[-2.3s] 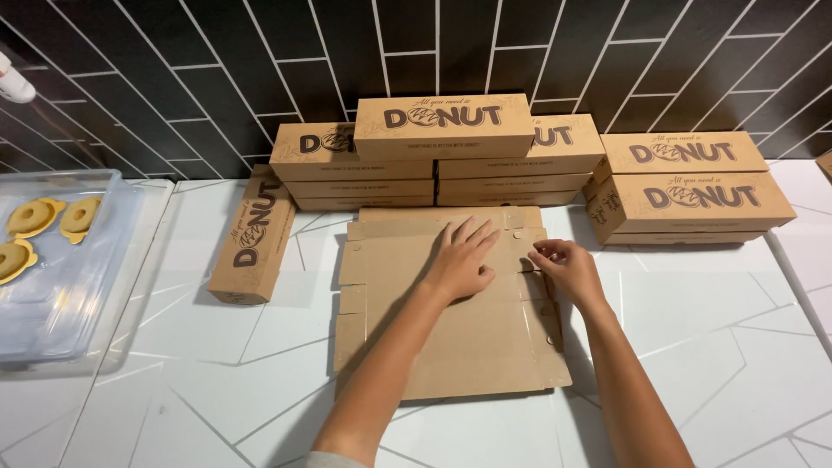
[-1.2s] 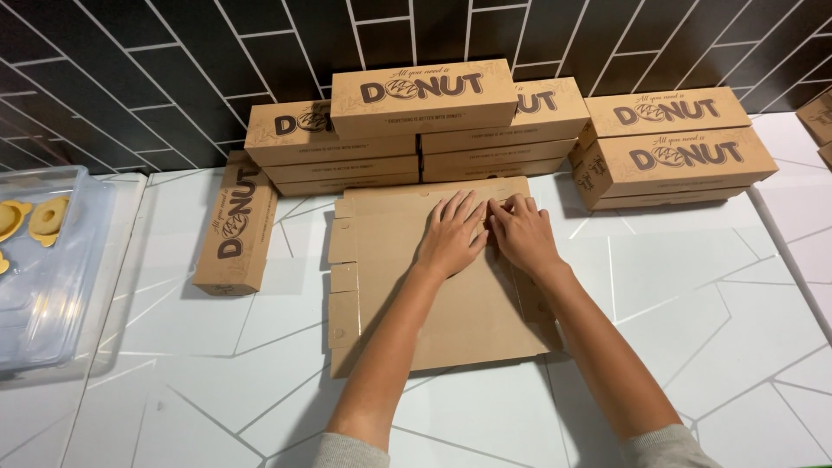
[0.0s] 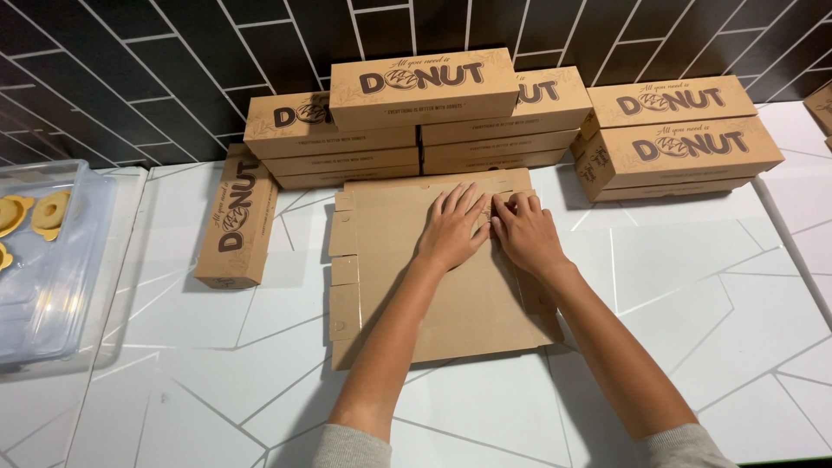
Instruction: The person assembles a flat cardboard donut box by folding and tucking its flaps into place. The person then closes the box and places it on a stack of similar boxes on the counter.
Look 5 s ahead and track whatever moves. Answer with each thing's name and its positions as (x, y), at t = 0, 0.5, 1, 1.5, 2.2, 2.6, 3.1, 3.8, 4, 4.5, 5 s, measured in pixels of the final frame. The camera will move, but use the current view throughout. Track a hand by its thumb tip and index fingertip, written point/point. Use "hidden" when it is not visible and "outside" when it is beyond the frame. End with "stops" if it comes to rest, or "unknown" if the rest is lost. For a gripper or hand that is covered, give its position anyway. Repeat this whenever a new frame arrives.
left hand: (487, 227)/(486, 199) (487, 225)/(486, 199) (479, 223)/(486, 198) (480, 224)/(482, 197) (481, 224)/(481, 195) (487, 224)/(484, 193) (339, 227)/(324, 226) (375, 240)/(368, 227) (377, 240)/(376, 229) (369, 235)/(359, 217) (379, 232)/(370, 212)
right hand: (495, 219)/(496, 200) (503, 248)/(501, 229) (496, 249)/(499, 232) (497, 246)/(500, 229) (494, 233)/(496, 216) (495, 233)/(498, 215) (488, 238)/(492, 207) (396, 229)/(393, 202) (395, 235)/(382, 209) (395, 241)/(380, 230) (400, 237)/(386, 229)

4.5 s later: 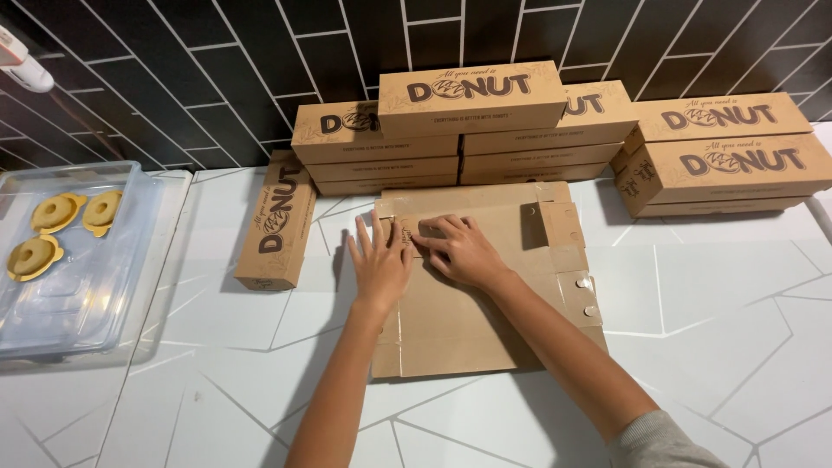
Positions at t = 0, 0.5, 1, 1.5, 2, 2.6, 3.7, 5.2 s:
unfolded brown cardboard donut box: (481, 278) (480, 276) (481, 275) (480, 275) (481, 275) (480, 273) (480, 274) (450, 257)
left hand: (408, 245)/(397, 227) (417, 243)/(407, 223) (420, 237)/(411, 228) (413, 236)/(406, 221) (410, 234)/(406, 218) (409, 243)/(401, 234) (428, 251)/(399, 221) (517, 332)/(501, 259)
right hand: (432, 252)/(417, 241) (437, 248)/(423, 240) (438, 247)/(425, 237) (437, 247)/(424, 237) (437, 246)/(424, 235) (438, 244)/(424, 234) (436, 245)/(422, 233) (562, 254)/(571, 262)

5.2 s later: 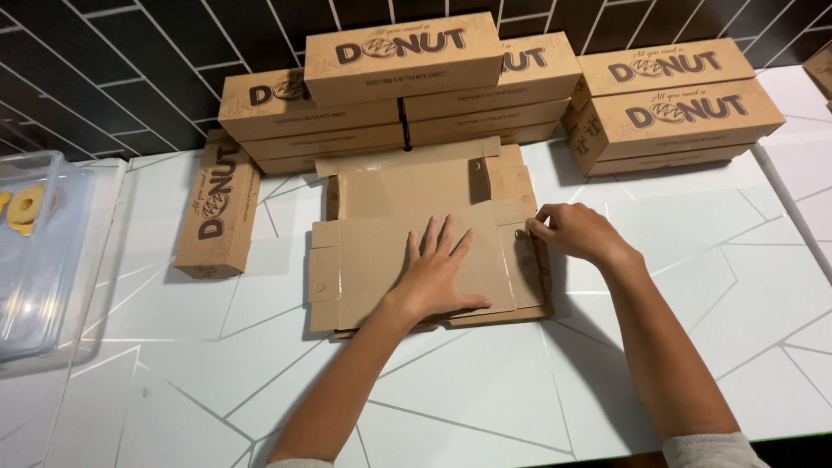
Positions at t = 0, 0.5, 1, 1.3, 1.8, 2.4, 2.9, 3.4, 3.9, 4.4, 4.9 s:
left hand: (488, 305)/(469, 232) (488, 304)/(468, 232) (488, 304)/(471, 233) (490, 303)/(465, 222) (491, 270)/(482, 239) stops
right hand: (530, 223)/(540, 231) (537, 219)/(532, 224) (531, 220)/(519, 230) (506, 232)/(501, 228) (509, 280)/(496, 261) (493, 259)/(495, 234) (505, 266)/(502, 255) (498, 298)/(508, 268) (487, 298)/(505, 266) (490, 288)/(503, 255) (487, 259)/(495, 233)

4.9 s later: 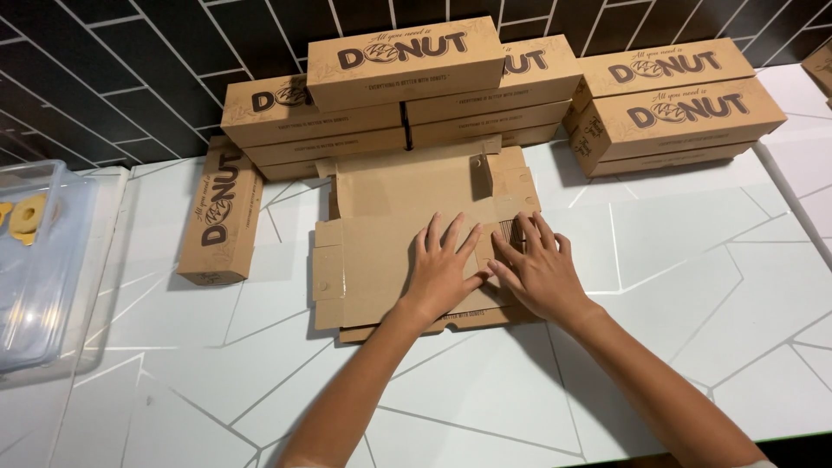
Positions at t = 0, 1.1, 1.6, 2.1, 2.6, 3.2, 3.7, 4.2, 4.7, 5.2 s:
unfolded brown cardboard donut box: (419, 231) (417, 228) (420, 229) (421, 230) (421, 232) (426, 231) (439, 226) stops
left hand: (489, 275)/(480, 229) (489, 275)/(483, 227) (489, 272)/(484, 227) (491, 272)/(484, 228) (496, 265)/(481, 226) (330, 274)/(318, 261) (367, 296)/(374, 267) (359, 300)/(376, 283) (378, 279)/(375, 261) (381, 277)/(374, 255)
right hand: (487, 263)/(495, 237) (490, 262)/(500, 237) (490, 260)/(501, 232) (490, 254)/(501, 228) (504, 306)/(514, 271) (422, 306)/(421, 277) (413, 289)/(401, 250) (395, 306)/(390, 269) stops

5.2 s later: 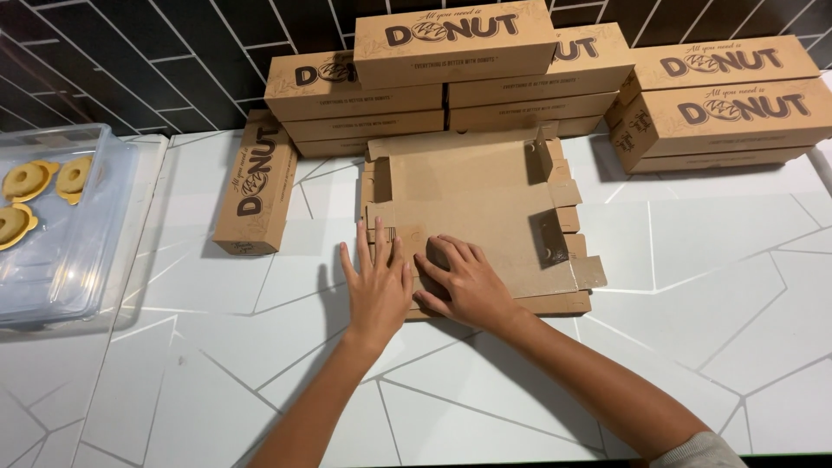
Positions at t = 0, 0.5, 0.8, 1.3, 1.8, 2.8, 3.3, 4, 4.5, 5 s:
left hand: (407, 266)/(401, 244) (406, 248)/(399, 230) (413, 270)/(405, 252) (407, 269)/(401, 249) (404, 253)/(398, 233) (407, 264)/(396, 250) (411, 270)/(402, 252) (403, 252)/(389, 235) (391, 288)/(370, 274) (381, 290)/(366, 281)
right hand: (418, 295)/(419, 260) (415, 294)/(417, 260) (416, 295)/(417, 260) (416, 295)/(418, 260) (416, 294)/(416, 258) (412, 295)/(412, 260) (413, 293)/(414, 259) (413, 295)/(414, 260) (411, 293)/(413, 252) (605, 252)/(615, 252)

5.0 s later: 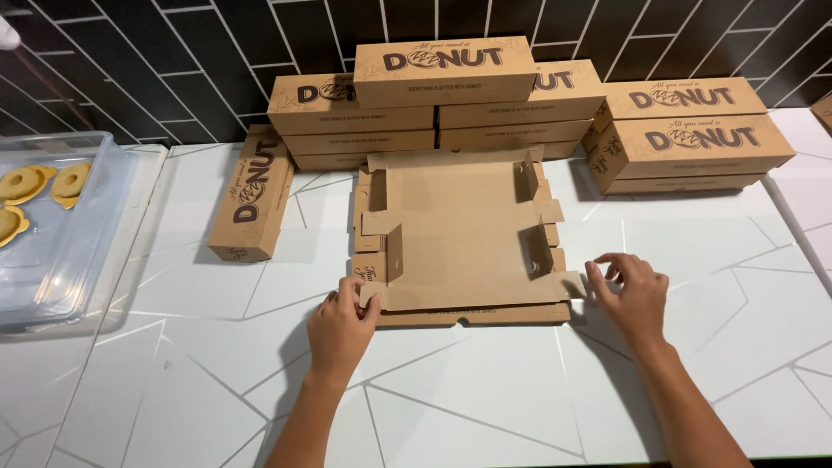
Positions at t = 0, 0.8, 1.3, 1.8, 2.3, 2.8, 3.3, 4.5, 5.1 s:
unfolded brown cardboard donut box: (460, 225) (462, 231) (457, 224) (449, 215) (443, 214) (443, 216) (445, 217) (442, 217) (459, 222)
left hand: (375, 298)/(361, 288) (397, 328)/(392, 303) (386, 304)/(384, 285) (372, 270)/(372, 250) (374, 269)/(373, 260) (518, 279)/(515, 257) (528, 274)/(527, 248) (525, 275)/(524, 253) (380, 263)/(377, 265)
right hand: (587, 266)/(597, 266) (548, 320)/(548, 289) (555, 290)/(548, 273) (533, 251)/(530, 238) (524, 262)/(522, 250) (528, 255)/(522, 241) (551, 254)/(548, 225) (531, 265)/(532, 250) (475, 299)/(473, 294)

